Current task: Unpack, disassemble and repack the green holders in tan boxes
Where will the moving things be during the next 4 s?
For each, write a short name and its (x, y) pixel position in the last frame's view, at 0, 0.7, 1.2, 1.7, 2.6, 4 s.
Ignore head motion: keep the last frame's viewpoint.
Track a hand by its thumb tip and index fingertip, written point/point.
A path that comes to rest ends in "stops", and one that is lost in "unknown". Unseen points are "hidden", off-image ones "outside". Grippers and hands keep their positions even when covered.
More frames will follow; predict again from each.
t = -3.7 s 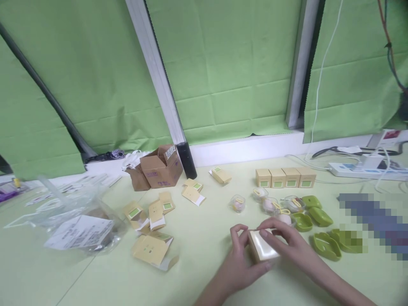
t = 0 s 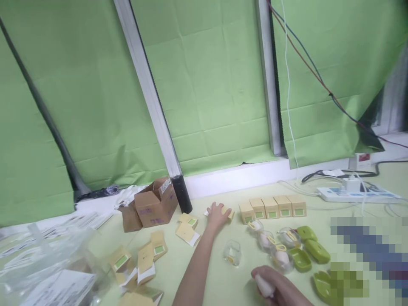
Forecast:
tan box with green label: (223, 214) (213, 232) (219, 265) stops
green holder cap: (326, 287) (326, 287) (326, 287) (283, 275) (257, 266) (267, 289)
pale pink egg-shaped insert: hidden (271, 273) (302, 279) (306, 262) (268, 295) hidden
left hand: (226, 208)/(222, 204) (210, 243)/(211, 227) outside/(262, 259) (302, 287)/(299, 274) (252, 269)/(255, 256) (263, 285)/(249, 289)

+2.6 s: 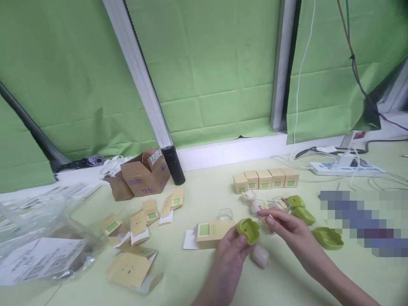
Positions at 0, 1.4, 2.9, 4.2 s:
green holder cap: (248, 230) (257, 249) (254, 254) (249, 246)
pale pink egg-shaped insert: (259, 255) hidden (261, 244) (257, 254)
left hand: (245, 234)/(248, 222) (255, 247)/(240, 250) (246, 235)/(265, 246) (255, 253)/(268, 245)
right hand: (265, 218)/(259, 216) (258, 267)/(249, 235) (258, 252)/(252, 232) (256, 262)/(246, 257)

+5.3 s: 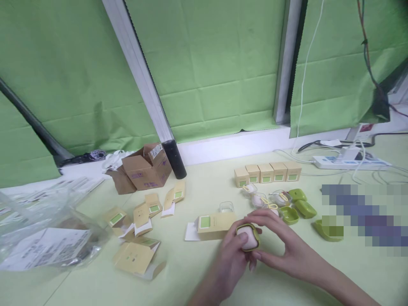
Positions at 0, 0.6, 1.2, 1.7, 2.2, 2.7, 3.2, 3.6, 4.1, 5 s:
tan box with green label: (212, 224) (212, 224) (212, 224) (212, 224) (212, 224) (212, 224) (220, 223) (235, 221) (251, 247) (245, 255)
green holder cap: (248, 234) (277, 208) (276, 203) (263, 212) (259, 225) (259, 224) (268, 209) (264, 209) (269, 216) (258, 218)
pale pink egg-shaped insert: (247, 238) (266, 208) (265, 201) (257, 217) (252, 230) (256, 234) (261, 213) hidden hidden hidden
clear plastic cup: (226, 207) (226, 207) (231, 198) (256, 238) (253, 243) (256, 242) (260, 215) hidden hidden hidden
small yellow loop: hidden hidden hidden (271, 209) (268, 220) (266, 217) (275, 206) (270, 208) (270, 211) hidden
left hand: (244, 233)/(252, 221) (244, 213)/(231, 196) (228, 192)/(228, 183) (250, 233)/(252, 224) (244, 226)/(259, 229) (242, 224)/(259, 227) (231, 227)/(224, 206) (240, 246)/(235, 212) (260, 264)/(251, 221) (237, 229)/(250, 226)
right hand: (256, 252)/(245, 221) (268, 209)/(263, 196) (271, 212)/(268, 188) (264, 224)/(256, 202) (264, 240)/(252, 215) (261, 228)/(252, 213) (266, 215)/(259, 198) (260, 217)/(259, 198) (262, 214)/(257, 208) (267, 225)/(252, 215)

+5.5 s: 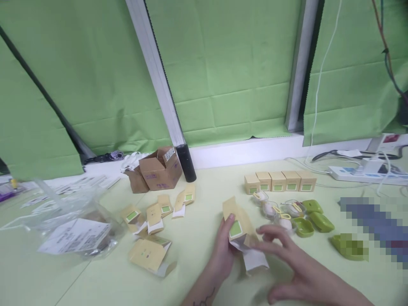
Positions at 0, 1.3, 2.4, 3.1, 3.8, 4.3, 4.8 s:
tan box with green label: (241, 229) (265, 242) (239, 184) stops
green holder cap: (303, 226) (303, 226) (303, 226) (303, 226) (293, 229) (241, 214) (250, 220)
pale pink egg-shaped insert: (285, 224) (285, 224) hidden (263, 242) (307, 234) (282, 224) (280, 228)
clear plastic cup: (285, 226) (285, 226) hidden (263, 246) (251, 243) (254, 250) (254, 250)
small yellow loop: (285, 217) (285, 217) hidden (273, 241) hidden hidden hidden
left hand: (234, 216)/(241, 211) (271, 261)/(259, 235) (244, 187)/(235, 175) (277, 260)/(268, 231) (268, 261)/(250, 227) (244, 223)/(238, 207) (250, 226)/(249, 215)
right hand: (271, 290)/(252, 244) (268, 238)/(261, 231) (277, 225)/(271, 209) (269, 229)/(262, 238) (294, 233)/(297, 239) (269, 209)/(263, 206) (263, 212)/(258, 214)

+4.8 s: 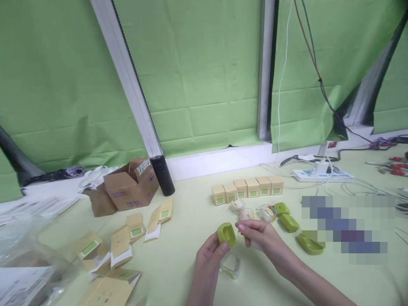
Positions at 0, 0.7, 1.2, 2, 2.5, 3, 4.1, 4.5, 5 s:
green holder cap: (226, 235) (232, 240) (235, 242) (236, 249) (229, 244) (230, 258) (234, 253) (236, 253) (236, 266)
pale pink egg-shaped insert: (255, 239) (253, 246) (254, 244) (250, 255) (244, 226) (238, 254) (233, 248) hidden hidden
small yellow loop: hidden hidden hidden (225, 245) hidden hidden hidden (240, 245) hidden
left hand: (226, 241)/(227, 228) (236, 249)/(236, 242) (232, 246)/(232, 246) (229, 252)/(225, 235) (219, 238)/(231, 237) (227, 247)/(240, 249) (225, 246)/(236, 236) (241, 288)/(230, 257) (242, 296)/(229, 257)
right hand: (238, 224)/(234, 227) (237, 242)/(235, 249) (239, 241)/(235, 242) (237, 265)/(234, 235) (243, 231)/(238, 214) (236, 263)/(224, 245) (236, 270)/(226, 233) (239, 265)/(230, 241) (240, 278)/(227, 263)

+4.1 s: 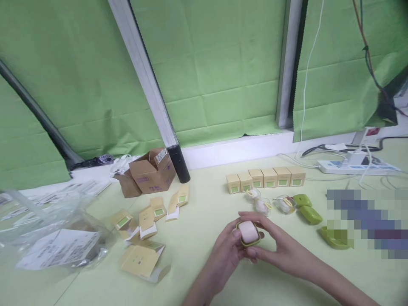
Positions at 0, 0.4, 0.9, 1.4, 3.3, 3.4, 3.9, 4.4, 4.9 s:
tan box with green label: (142, 260) (142, 260) (142, 260) hidden (229, 235) (229, 236) (233, 235) (242, 239) (254, 239)
green holder cap: (249, 235) (251, 236) (251, 247) (251, 250) hidden hidden hidden hidden hidden
clear plastic cup: hidden (248, 250) (246, 254) (249, 258) hidden hidden hidden hidden hidden
left hand: (240, 229)/(251, 221) (255, 267)/(244, 239) (256, 274)/(243, 239) unknown
right hand: (251, 251)/(241, 218) (254, 248)/(244, 225) (254, 258)/(241, 244) (254, 258)/(240, 243) (247, 262)/(238, 258) (246, 260)/(237, 256) (248, 250)/(242, 245) (249, 240)/(249, 213) (252, 221)/(247, 223)

